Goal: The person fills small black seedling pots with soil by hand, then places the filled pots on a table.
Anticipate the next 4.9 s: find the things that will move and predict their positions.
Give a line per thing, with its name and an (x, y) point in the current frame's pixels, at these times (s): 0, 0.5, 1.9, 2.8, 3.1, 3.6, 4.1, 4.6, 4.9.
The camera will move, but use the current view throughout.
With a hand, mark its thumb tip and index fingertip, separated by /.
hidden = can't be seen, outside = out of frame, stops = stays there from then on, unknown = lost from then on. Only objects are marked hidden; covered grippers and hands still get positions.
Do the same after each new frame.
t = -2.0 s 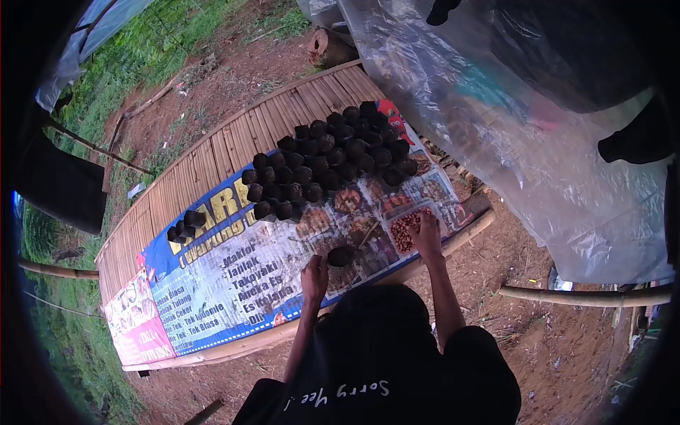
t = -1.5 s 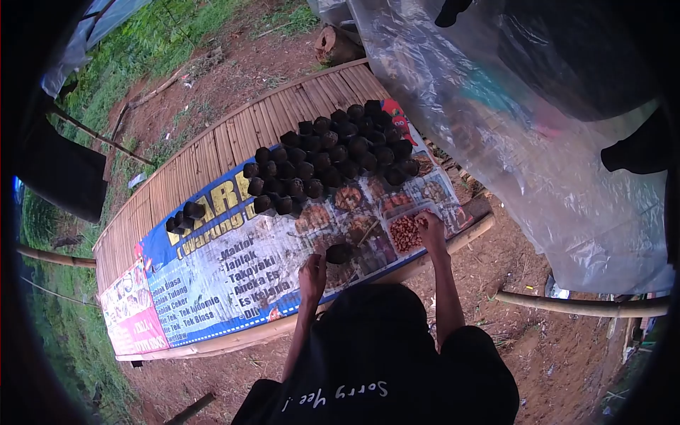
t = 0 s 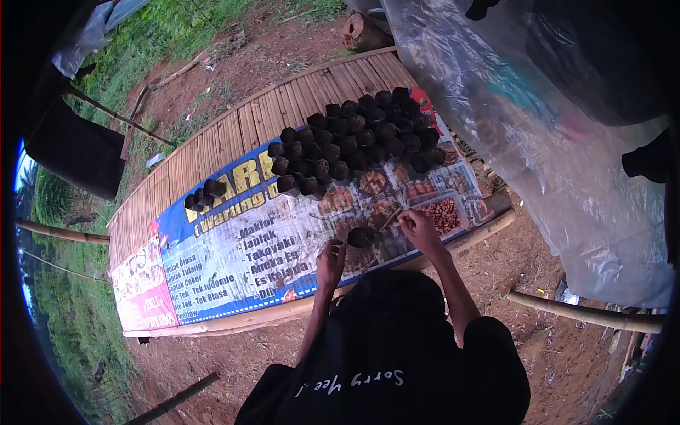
thin wooden stick: (390, 219) (390, 219) hidden (366, 238) (359, 246) (359, 247) (359, 241) stops
left hand: (344, 246)/(341, 243) (353, 240)/(344, 243) (357, 250)/(352, 229) stops
right hand: (401, 223)/(402, 218) (438, 218)/(438, 213) (364, 241)/(360, 232) (363, 236)/(366, 235) (359, 243)/(361, 242) (356, 246)/(357, 242) (356, 243)/(359, 239) stops

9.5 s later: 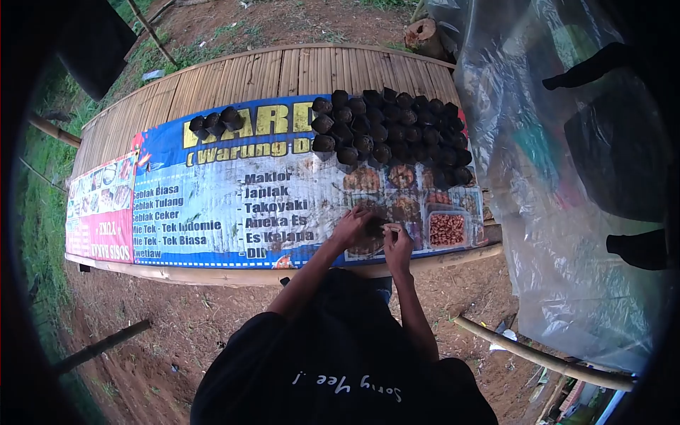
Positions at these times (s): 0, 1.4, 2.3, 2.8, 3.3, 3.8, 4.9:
left hand: (371, 238)/(373, 213) (371, 236)/(375, 214) (359, 238)/(364, 212) (353, 241)/(357, 226) (354, 242)/(355, 226) (347, 246)/(348, 231) (362, 227)/(366, 216)
right hand: (388, 228)/(388, 227) (385, 222)/(388, 222) (411, 211)/(413, 205) (452, 229)/(455, 220) (452, 227)/(456, 222) (457, 227)/(459, 220) (400, 227)/(401, 223)

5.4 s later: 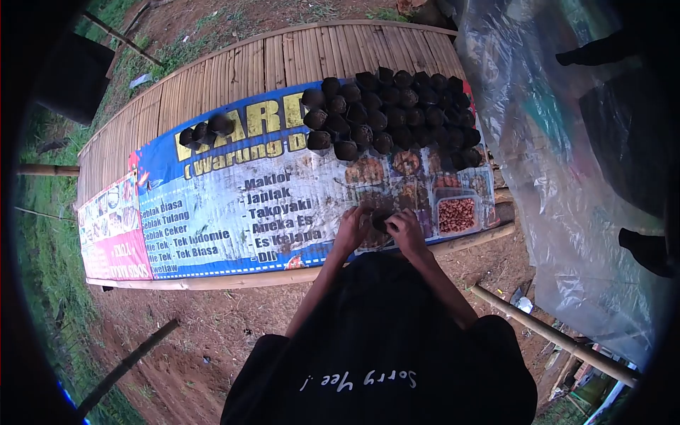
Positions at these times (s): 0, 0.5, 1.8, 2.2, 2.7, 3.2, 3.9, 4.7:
left hand: (368, 220)/(370, 207) (368, 222)/(370, 209) (363, 216)/(363, 203) (367, 215)/(365, 208) (374, 222)/(370, 219) (368, 220)/(365, 220) (362, 223)/(356, 221) (364, 226)/(362, 219)

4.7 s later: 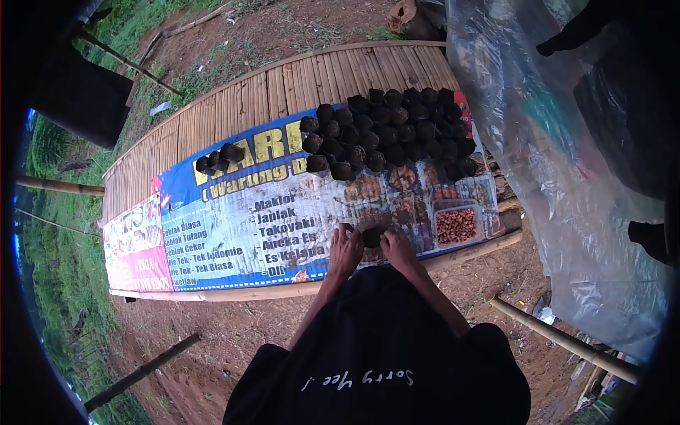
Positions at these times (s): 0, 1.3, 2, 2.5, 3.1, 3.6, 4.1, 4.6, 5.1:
left hand: (360, 240)/(358, 234) (367, 241)/(360, 237) (370, 241)/(360, 232) (366, 232)/(364, 227) (367, 232)/(364, 231) (368, 236)/(363, 231) (371, 227)/(367, 225) (369, 234)/(365, 231) (367, 234)/(362, 234)

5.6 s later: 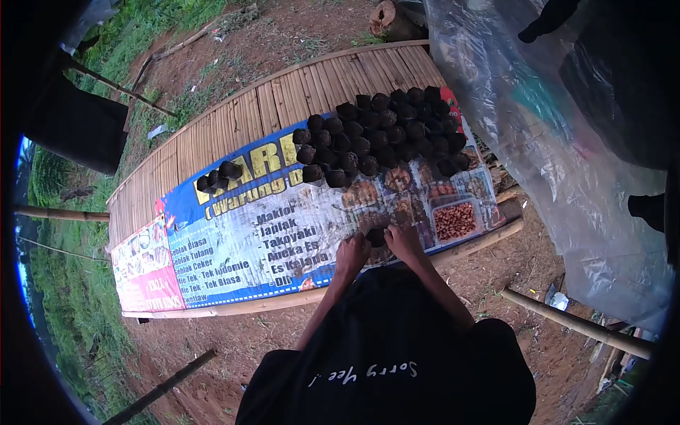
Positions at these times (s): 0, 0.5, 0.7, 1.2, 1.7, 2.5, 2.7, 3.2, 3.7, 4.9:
left hand: (367, 241)/(362, 242) (369, 232)/(364, 227) (369, 237)/(364, 233) (366, 238)/(362, 236) (367, 238)/(362, 235) (366, 232)/(362, 227) (364, 237)/(360, 234) (364, 241)/(359, 241) (364, 235)/(356, 234) (362, 241)/(357, 242)

